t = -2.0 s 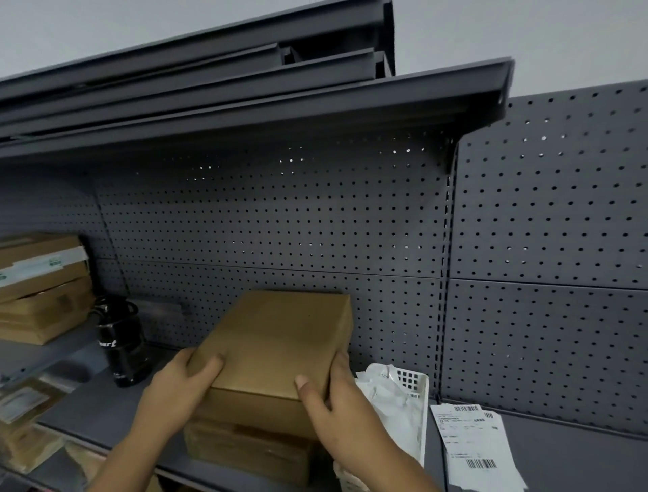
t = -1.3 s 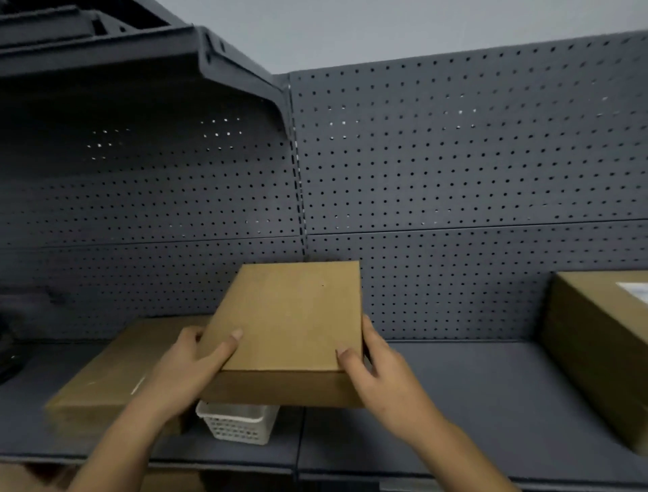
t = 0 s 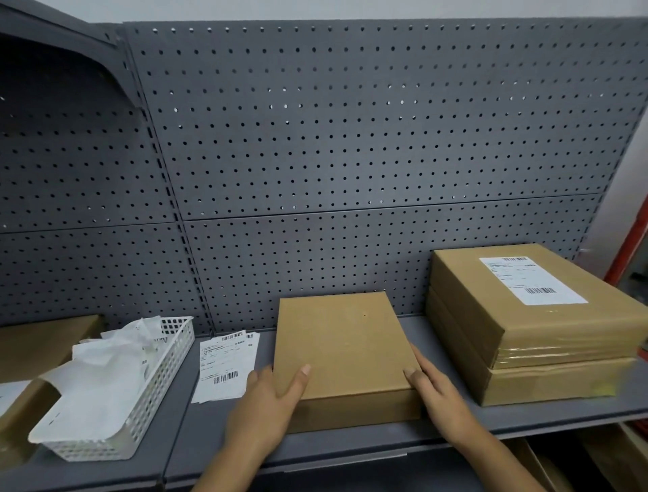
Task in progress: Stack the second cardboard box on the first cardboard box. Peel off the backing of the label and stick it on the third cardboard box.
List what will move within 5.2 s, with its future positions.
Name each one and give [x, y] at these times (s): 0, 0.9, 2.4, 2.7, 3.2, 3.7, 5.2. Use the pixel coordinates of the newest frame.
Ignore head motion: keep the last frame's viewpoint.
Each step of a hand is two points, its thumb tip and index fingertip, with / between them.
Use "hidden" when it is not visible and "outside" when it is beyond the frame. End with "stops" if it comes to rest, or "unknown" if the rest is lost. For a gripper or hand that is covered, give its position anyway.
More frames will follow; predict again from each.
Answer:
printed shipping label: [221, 366] [221, 366] [215, 351] [211, 329] [311, 308] [311, 312] [305, 306]
left hand: [308, 365]/[291, 379] [264, 364]/[259, 348] [220, 374]/[215, 383] [204, 346]/[211, 349] [297, 334]/[303, 312] [323, 343]/[329, 316] [317, 344]/[321, 324]
right hand: [407, 372]/[400, 346] [335, 361]/[335, 346] [339, 361]/[336, 345] [349, 350]/[338, 344] [330, 315]/[318, 305] [335, 327]/[327, 313] [331, 336]/[320, 326]

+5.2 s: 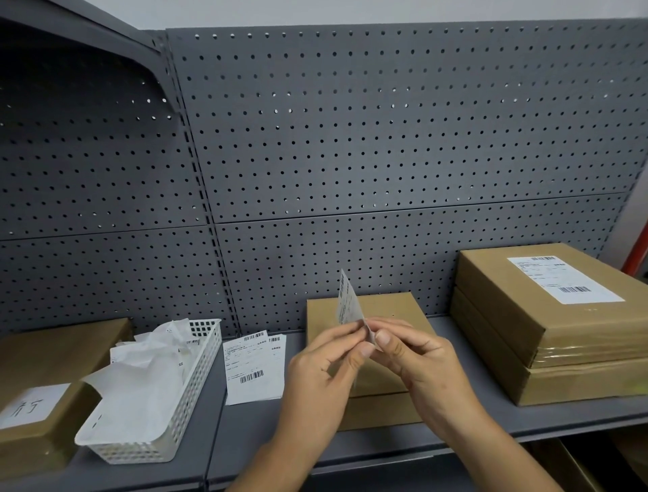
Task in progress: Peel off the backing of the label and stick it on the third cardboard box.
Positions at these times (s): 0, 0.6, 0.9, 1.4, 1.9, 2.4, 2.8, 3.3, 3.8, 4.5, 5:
printed shipping label: [351, 307] [345, 296] [347, 298] [348, 302] [347, 315] [364, 336] [362, 335] [343, 332] [330, 325] [233, 327] [39, 376]
white label backing paper: hidden hidden hidden hidden [365, 335] [378, 327] [387, 332] [393, 332] [399, 324] [419, 317] [279, 316]
left hand: [367, 345]/[367, 325] [367, 338]/[371, 319] [367, 338]/[373, 321] [362, 335]/[373, 330] [358, 342]/[367, 344] [358, 332]/[368, 336] [334, 331]/[346, 341] [304, 319]/[340, 324] [316, 341]/[315, 335] [222, 348]/[226, 335] [31, 414]/[32, 396]
right hand: [380, 337]/[367, 327] [379, 330]/[369, 321] [378, 333]/[370, 330] [372, 336]/[363, 341] [378, 334]/[370, 341] [390, 311]/[370, 325] [387, 327]/[390, 331] [401, 316]/[397, 319] [418, 313]/[406, 312] [438, 306]/[423, 305] [281, 314]/[267, 304]

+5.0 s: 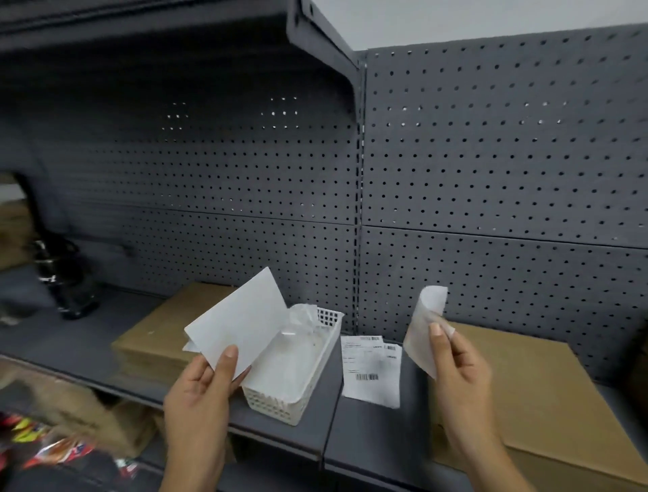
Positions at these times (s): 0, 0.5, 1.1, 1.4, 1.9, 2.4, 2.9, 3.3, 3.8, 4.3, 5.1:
printed shipping label: [239, 323] [167, 327] [205, 313] [206, 304] [235, 311] [391, 323] [500, 385] [547, 384] [544, 353] [526, 352] [521, 363]
white label backing paper: [427, 330] [276, 349] [279, 356] [271, 358] [282, 361] stops
left hand: [231, 350]/[233, 336] [169, 348]/[168, 335] [207, 332]/[209, 322] [205, 324]/[207, 316] [240, 328]/[238, 346] [366, 372]/[394, 340] [511, 444]/[504, 379] [507, 375]/[482, 327] [500, 345]/[505, 340] [507, 362]/[499, 342] [500, 383]/[495, 355]
right hand: [435, 329]/[422, 315] [260, 372]/[262, 374] [247, 372]/[266, 399] [265, 368]/[276, 384] [313, 347]/[303, 352] [440, 324]/[407, 327] [514, 372]/[515, 366] [580, 385]/[578, 379] [577, 376]/[580, 365] [549, 382]/[545, 364] [542, 395]/[541, 372]

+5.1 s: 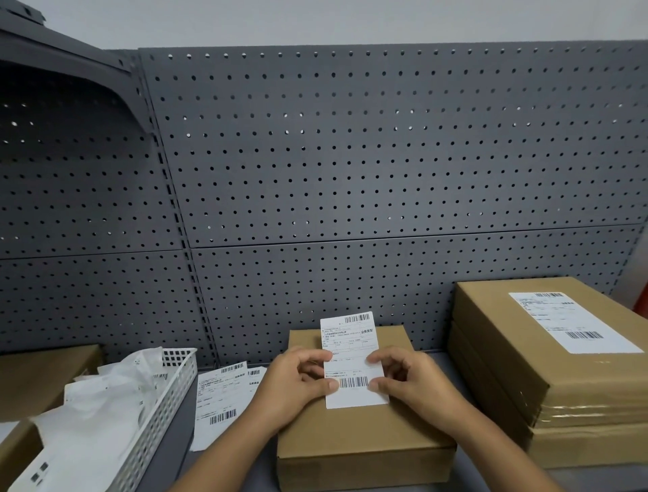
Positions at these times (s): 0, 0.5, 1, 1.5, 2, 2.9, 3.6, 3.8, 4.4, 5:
left hand: [337, 386]/[332, 358] [341, 390]/[334, 357] [343, 383]/[331, 344] [338, 375]/[327, 346] [336, 362]/[327, 345] [337, 346]/[318, 342] [338, 323]/[315, 325] [339, 328]/[313, 328] [341, 331]/[314, 332] [336, 378]/[343, 357]
right hand: [371, 386]/[369, 364] [371, 388]/[369, 366] [366, 385]/[362, 349] [362, 380]/[359, 340] [366, 365]/[362, 340] [360, 341]/[375, 348] [360, 324]/[374, 332] [352, 330]/[375, 330] [358, 331]/[376, 334] [372, 382]/[355, 368]

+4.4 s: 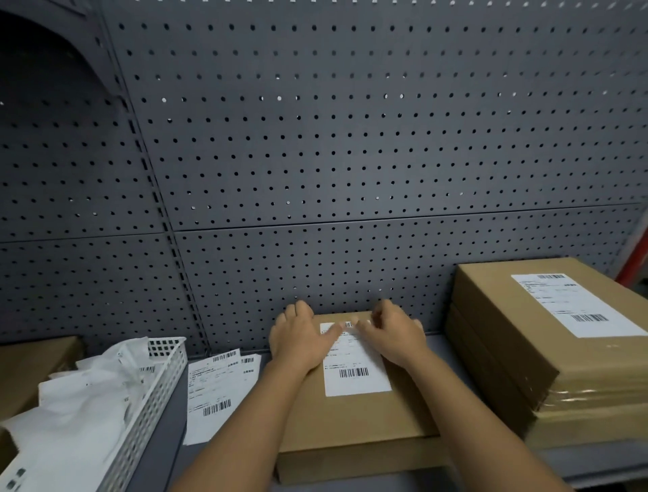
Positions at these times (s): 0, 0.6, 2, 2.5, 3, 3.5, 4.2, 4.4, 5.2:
square brown cardboard box: [356, 395] [356, 395] [356, 395] [360, 393] [366, 343] [484, 288] [621, 281] [609, 286] [627, 288]
printed shipping label: [352, 357] [352, 357] [352, 357] [352, 357] [361, 299] [471, 239] [608, 241] [590, 248] [604, 248]
left hand: [340, 317]/[311, 317] [336, 367]/[343, 344] [333, 401]/[325, 358] [308, 405]/[293, 383] [295, 351]/[307, 343] [417, 284]/[417, 277] [603, 264]/[534, 254] [587, 273]/[522, 264] [538, 264]/[501, 254]
right hand: [357, 316]/[375, 319] [373, 369]/[355, 355] [409, 401]/[392, 374] [425, 396]/[417, 387] [458, 345]/[457, 316] [612, 269]/[588, 279] outside outside outside

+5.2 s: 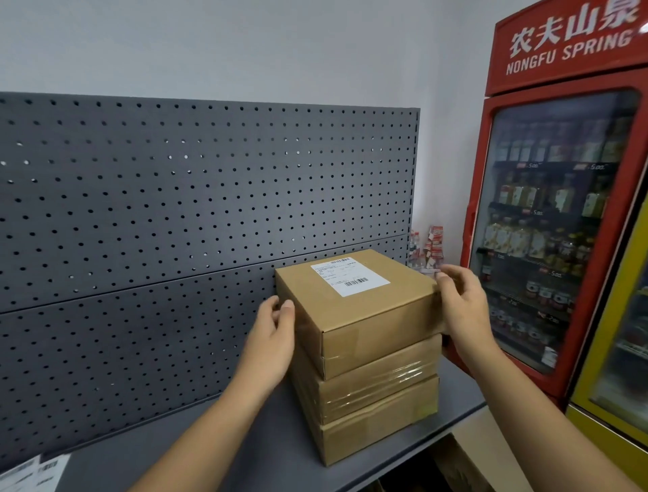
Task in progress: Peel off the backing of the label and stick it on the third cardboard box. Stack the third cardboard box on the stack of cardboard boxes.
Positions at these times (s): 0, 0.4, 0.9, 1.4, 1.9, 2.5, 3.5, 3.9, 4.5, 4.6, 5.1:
square brown cardboard box: [357, 304] [336, 308] stops
cardboard box with handwritten sticker: outside outside outside outside outside hidden hidden hidden outside outside [123, 468]
left hand: [289, 299]/[278, 293] [233, 336]/[233, 308] [92, 404]/[94, 360] outside outside outside unknown
right hand: [441, 272]/[439, 266] [382, 299]/[380, 284] [225, 355]/[225, 329] outside/[3, 403] outside outside outside outside [85, 445]/[93, 403] [131, 435]/[143, 391] [209, 446]/[217, 410]

